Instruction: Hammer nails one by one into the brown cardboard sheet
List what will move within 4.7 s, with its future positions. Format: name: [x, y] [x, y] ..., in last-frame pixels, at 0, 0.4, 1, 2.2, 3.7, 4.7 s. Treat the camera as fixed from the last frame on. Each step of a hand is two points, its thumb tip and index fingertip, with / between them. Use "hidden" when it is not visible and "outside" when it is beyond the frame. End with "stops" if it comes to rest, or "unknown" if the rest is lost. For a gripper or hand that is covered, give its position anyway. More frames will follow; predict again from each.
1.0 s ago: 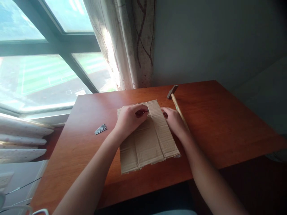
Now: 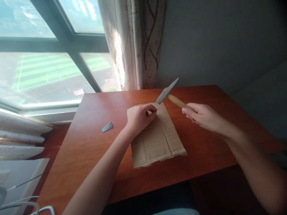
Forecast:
wooden-handled hammer: [178, 102] [184, 100] [178, 106] [179, 106] [184, 105] [221, 98]
left hand: [153, 113]/[155, 114] [154, 113]/[155, 114] [154, 113]/[155, 114] [150, 120]/[151, 115] stops
right hand: [183, 110]/[191, 117] [188, 108]/[204, 117] [184, 113]/[198, 121] [185, 114]/[197, 121] [185, 113]/[189, 120] [214, 96]/[208, 102]

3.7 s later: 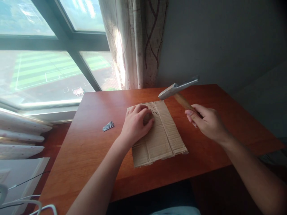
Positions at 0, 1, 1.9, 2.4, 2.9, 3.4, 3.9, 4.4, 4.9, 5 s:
wooden-handled hammer: [185, 104] [222, 97] [215, 95] [219, 95] [218, 94] [216, 94] [214, 91] stops
small metal nail: hidden hidden hidden hidden hidden [125, 118] [155, 111] stops
left hand: [151, 119]/[152, 115] [151, 120]/[151, 115] [119, 107]/[120, 103] [111, 129]/[110, 129] [111, 129]/[111, 130] [125, 119]/[122, 118] [153, 111]/[153, 111] stops
right hand: [186, 112]/[190, 119] [215, 95]/[209, 101] [212, 96]/[204, 107] [220, 96]/[206, 107] [220, 96]/[204, 107] [220, 96]/[204, 103] [218, 95]/[201, 103] stops

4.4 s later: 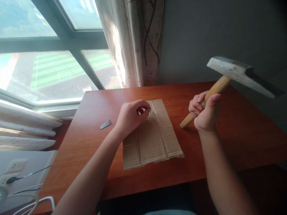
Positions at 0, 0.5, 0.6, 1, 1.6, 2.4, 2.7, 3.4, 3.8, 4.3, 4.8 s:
wooden-handled hammer: [215, 90] [215, 89] [215, 89] [204, 87] [175, 98] [170, 101] [167, 106] [166, 106] [165, 109] [175, 100] [165, 111]
left hand: [148, 110]/[148, 110] [147, 111]/[148, 111] [147, 111]/[148, 111] [147, 112]/[149, 112] [147, 112]/[150, 113] [148, 113]/[150, 113] [148, 113]/[150, 114] [148, 117]/[148, 113] stops
right hand: [219, 93]/[201, 103] [218, 93]/[201, 103] [217, 93]/[200, 103] [207, 89]/[194, 100] [177, 102]/[184, 115] [168, 105]/[178, 118] [167, 108]/[176, 120] [166, 108]/[176, 121] [164, 110]/[177, 122] [175, 102]/[179, 114] [164, 112]/[176, 124]

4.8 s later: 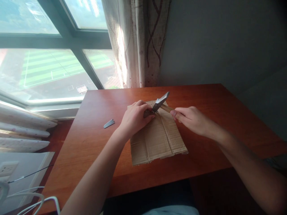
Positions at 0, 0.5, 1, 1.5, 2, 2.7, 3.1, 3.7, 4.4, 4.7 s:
wooden-handled hammer: [170, 110] [169, 111] [200, 98] [215, 100] [221, 102] [222, 102] stops
small metal nail: hidden hidden hidden hidden hidden hidden hidden [136, 110] [154, 110] [155, 110]
left hand: [152, 116]/[152, 112] [152, 116]/[152, 112] [152, 116]/[151, 112] [152, 116]/[151, 112] [126, 108]/[126, 107] [108, 122]/[105, 127] [109, 122]/[106, 127] [134, 109]/[131, 108] [150, 111]/[150, 111] [151, 111]/[151, 111]
right hand: [169, 111]/[180, 122] [170, 112]/[181, 122] [191, 98]/[195, 111] [203, 99]/[204, 114] [208, 99]/[209, 114] stops

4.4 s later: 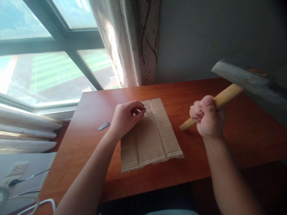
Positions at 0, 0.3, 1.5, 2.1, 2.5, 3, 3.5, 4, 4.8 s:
wooden-handled hammer: [222, 99] [222, 99] [166, 98] [163, 106] [165, 103] [163, 106] [161, 110] [171, 99] [167, 105]
right hand: [206, 97]/[208, 114] [206, 97]/[207, 114] [160, 106]/[184, 113] [159, 111]/[178, 120] [162, 109]/[182, 116] [159, 111]/[174, 119] [158, 114]/[171, 122] [166, 103]/[182, 113] [163, 110]/[181, 117]

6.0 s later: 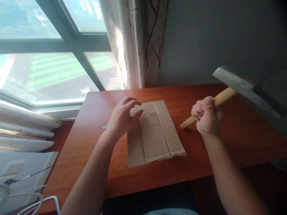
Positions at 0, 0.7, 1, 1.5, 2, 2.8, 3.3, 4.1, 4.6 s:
small metal nail: hidden hidden hidden hidden [115, 124] [149, 112] stops
left hand: [141, 110]/[141, 106] [109, 126]/[108, 128] [110, 126]/[108, 129] [110, 126]/[109, 128] [113, 126]/[112, 128] [147, 113]/[147, 113] stops

